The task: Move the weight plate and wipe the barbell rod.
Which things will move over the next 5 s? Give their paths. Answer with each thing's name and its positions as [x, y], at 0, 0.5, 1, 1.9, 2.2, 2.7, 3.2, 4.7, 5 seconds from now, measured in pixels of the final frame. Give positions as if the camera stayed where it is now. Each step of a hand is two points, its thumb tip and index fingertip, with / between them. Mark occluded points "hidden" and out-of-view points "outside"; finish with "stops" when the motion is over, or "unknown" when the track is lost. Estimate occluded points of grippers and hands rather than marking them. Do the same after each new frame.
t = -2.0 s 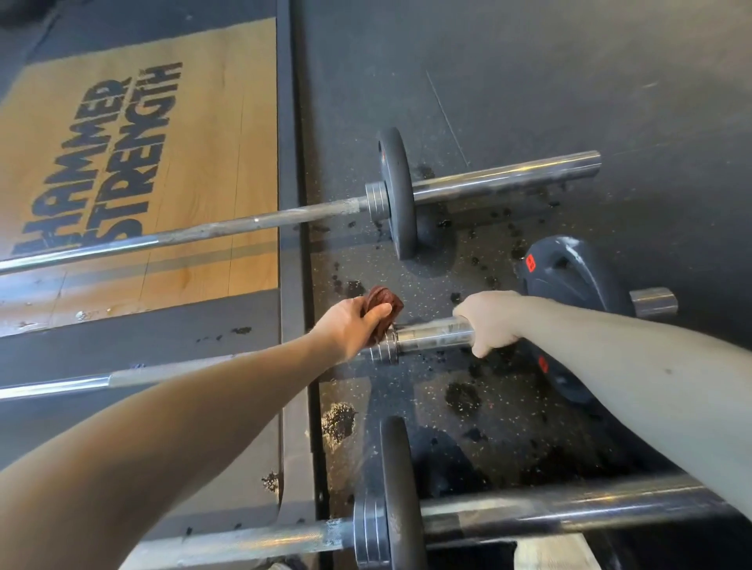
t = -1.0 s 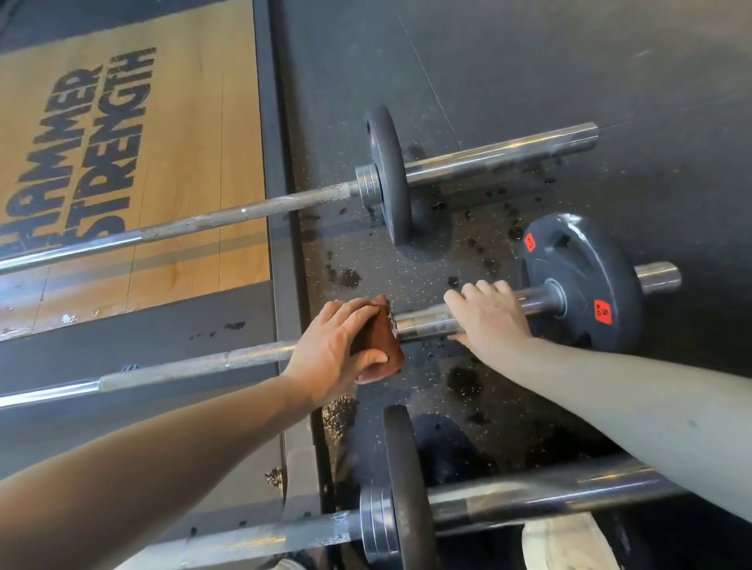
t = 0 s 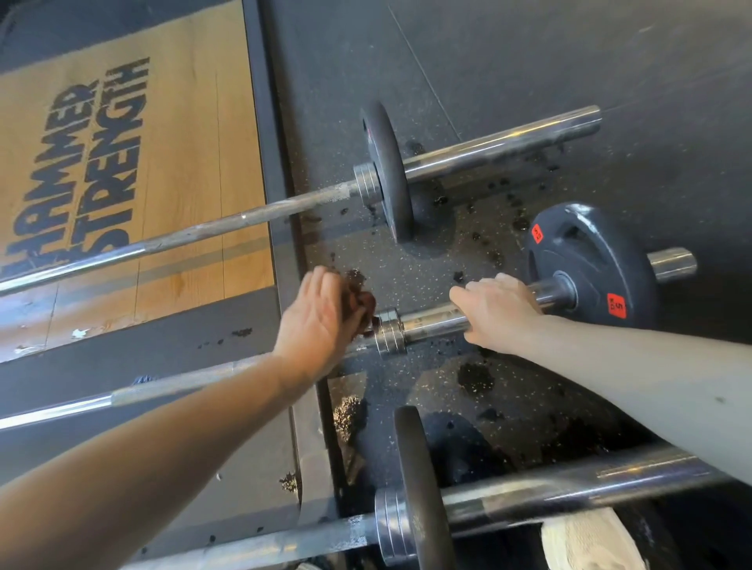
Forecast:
reddish-brown cloth: [357, 307] [318, 305] [364, 369] [389, 327] [392, 334] [373, 309] [379, 313] [384, 304] [387, 334]
steel barbell: [389, 333] [387, 332] [389, 331] [408, 328] [408, 327] [392, 330] [397, 332] [399, 324] [405, 332]
left hand: [362, 306]/[344, 286] [325, 319]/[311, 294] [356, 372]/[355, 359] [386, 358]/[388, 336] [384, 360]/[391, 347] [381, 309]/[373, 294] [387, 333]/[380, 310] [393, 284]/[380, 283] [394, 326]/[385, 322]
right hand: [461, 326]/[461, 305] [460, 327]/[458, 303] [462, 328]/[459, 304] [468, 337]/[460, 305] [470, 326]/[461, 310] [473, 329]/[462, 315] [473, 340]/[456, 308] [465, 319]/[457, 302] [477, 347]/[471, 325]

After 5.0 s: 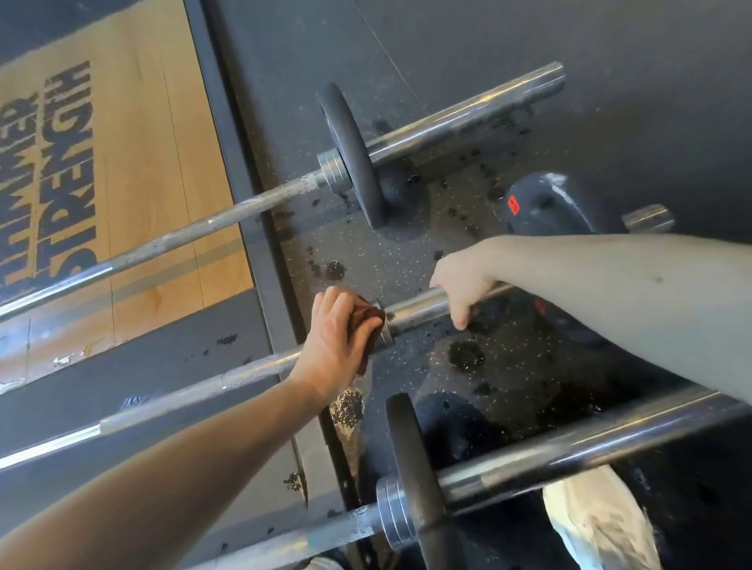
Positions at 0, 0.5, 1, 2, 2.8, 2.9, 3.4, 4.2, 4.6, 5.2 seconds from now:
reddish-brown cloth: [369, 326] [364, 325] [368, 312] [364, 316] [365, 296] [383, 284] [418, 300] [459, 296] [471, 307] [489, 321]
steel barbell: [387, 322] [381, 314] [390, 312] [386, 317] [375, 334] [375, 334] [370, 335] [364, 345] [425, 367] [425, 367]
left hand: [375, 317]/[366, 314] [374, 328]/[364, 318] [377, 314]/[368, 308] [378, 304]/[367, 301] [372, 268]/[361, 272] [379, 258]/[370, 255] [377, 354]/[360, 298] [380, 353]/[367, 305] [445, 317]/[437, 258] [461, 288]/[449, 292]
right hand: [462, 327]/[454, 305] [458, 318]/[451, 296] [448, 305]/[430, 277] [461, 322]/[457, 302] [443, 321]/[408, 259] [406, 295]/[398, 232] [425, 310]/[419, 316] [488, 304]/[462, 296] [466, 266]/[460, 272] [488, 334]/[483, 302]

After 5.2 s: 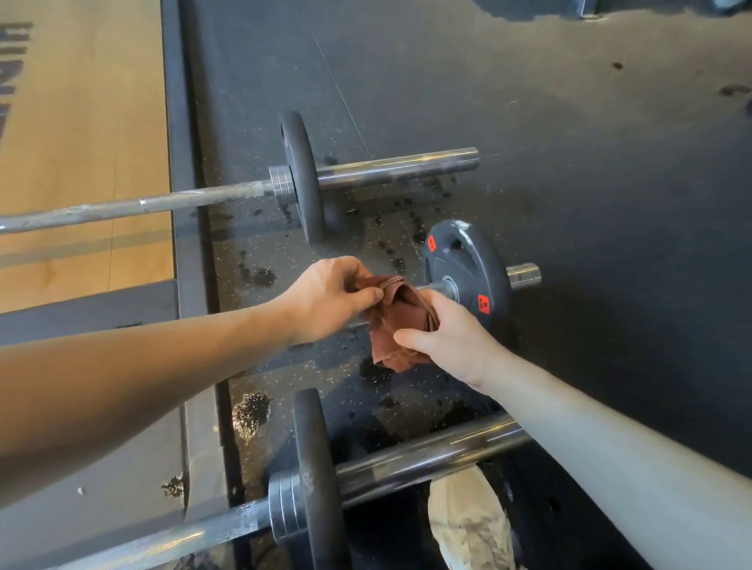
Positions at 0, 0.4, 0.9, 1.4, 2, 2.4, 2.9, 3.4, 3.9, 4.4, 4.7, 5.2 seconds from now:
reddish-brown cloth: [397, 322] [353, 308] [338, 313] [326, 320] [356, 318] [326, 318] [325, 320] [381, 313] [382, 309] [348, 319] [388, 312] [330, 317]
steel barbell: [357, 321] [357, 321] [271, 302] [273, 312] [270, 312] [267, 314] [260, 303] [255, 308] [256, 302] [251, 305] [243, 307] [256, 307]
left hand: [379, 291]/[368, 294] [336, 284]/[326, 284] [295, 337]/[287, 304] [297, 354]/[286, 315] [296, 351]/[285, 312] [298, 356]/[286, 309] [298, 350]/[286, 309] [298, 344]/[289, 313] [298, 340]/[286, 309] [294, 339]/[283, 308] [296, 343]/[283, 311] [296, 351]/[283, 305]
right hand: [395, 331]/[395, 306] [365, 300]/[367, 256] [333, 328]/[319, 285] [344, 335]/[326, 302] [372, 321]/[352, 293] [343, 338]/[320, 297] [324, 341]/[317, 300] [410, 328]/[378, 285] [408, 313]/[390, 277] [366, 330]/[340, 284] [379, 341]/[371, 283] [328, 338]/[318, 295]

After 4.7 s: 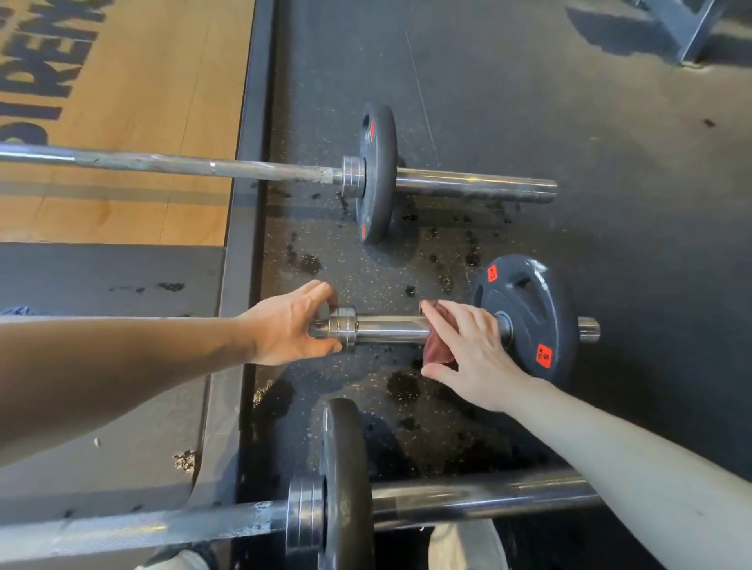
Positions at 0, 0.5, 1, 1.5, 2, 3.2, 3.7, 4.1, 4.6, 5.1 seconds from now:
reddish-brown cloth: [438, 337] [376, 327] [414, 328] [412, 336] [451, 337] [416, 327] [408, 328] [414, 332] [384, 330] [401, 330]
left hand: [341, 348]/[333, 311] [337, 355]/[334, 304] [342, 363]/[336, 299] [344, 350]/[338, 311] [342, 349]/[335, 314] [349, 357]/[333, 311] [352, 345]/[340, 314] [324, 342]/[322, 306] [338, 342]/[340, 309] [339, 348]/[340, 312]
right hand: [422, 364]/[427, 303] [370, 348]/[370, 301] [400, 346]/[403, 302] [392, 340]/[394, 306] [445, 330]/[447, 308] [398, 355]/[411, 308] [397, 354]/[400, 318] [408, 360]/[414, 307] [373, 354]/[381, 304] [394, 329]/[396, 304]

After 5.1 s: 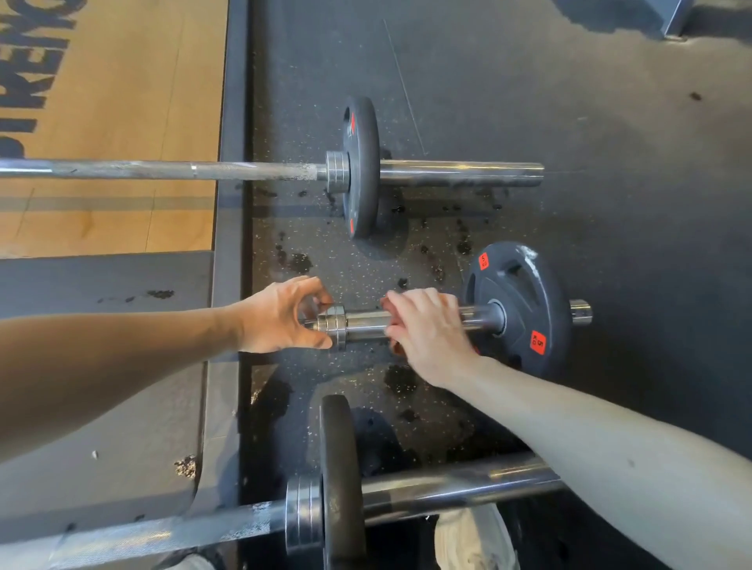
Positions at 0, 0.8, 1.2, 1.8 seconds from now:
reddish-brown cloth: [394, 323] [432, 322] [357, 330] [337, 312]
left hand: [332, 345]/[331, 309] [342, 359]/[325, 314] [343, 345]/[335, 314] [289, 354]/[291, 322]
right hand: [386, 322]/[387, 297] [431, 320]/[432, 296] [357, 331]/[352, 307] [334, 279]/[324, 280]

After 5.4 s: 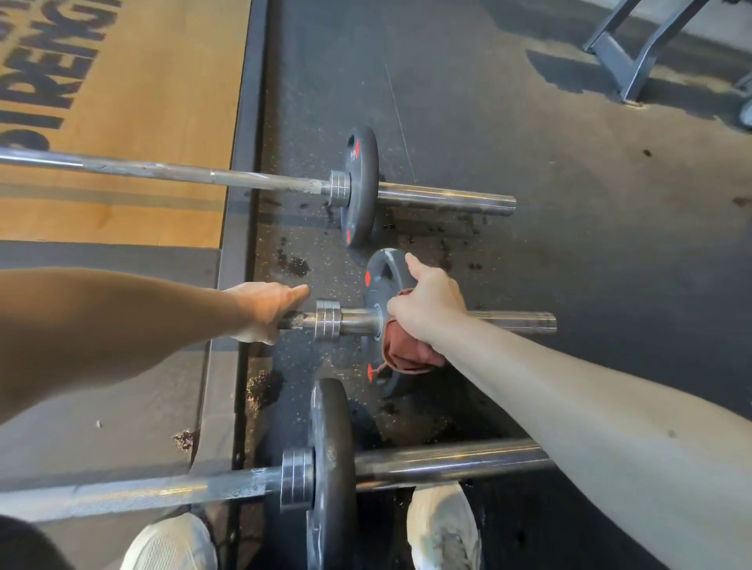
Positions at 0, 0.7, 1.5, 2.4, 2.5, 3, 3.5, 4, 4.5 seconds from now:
reddish-brown cloth: [410, 344] [399, 327] [446, 300] [569, 299] [573, 304] [497, 319] [534, 277] [543, 360] [529, 303]
black weight plate with red labels: [389, 320] [350, 303] [370, 299] [384, 351] stops
left hand: [274, 334]/[292, 307] [293, 295]/[297, 262] [371, 327]/[380, 248] [556, 289]/[532, 282] [564, 277]/[529, 271] [476, 279]/[477, 290] [517, 223]/[507, 243] [559, 241]/[525, 263] [536, 246]/[510, 201]
right hand: [397, 299]/[411, 247] [366, 280]/[407, 264] [459, 280]/[449, 279] [601, 254]/[573, 241] [600, 309]/[574, 248] [517, 285]/[520, 286] [586, 249]/[568, 262] [597, 310]/[605, 297] [550, 273]/[576, 261]

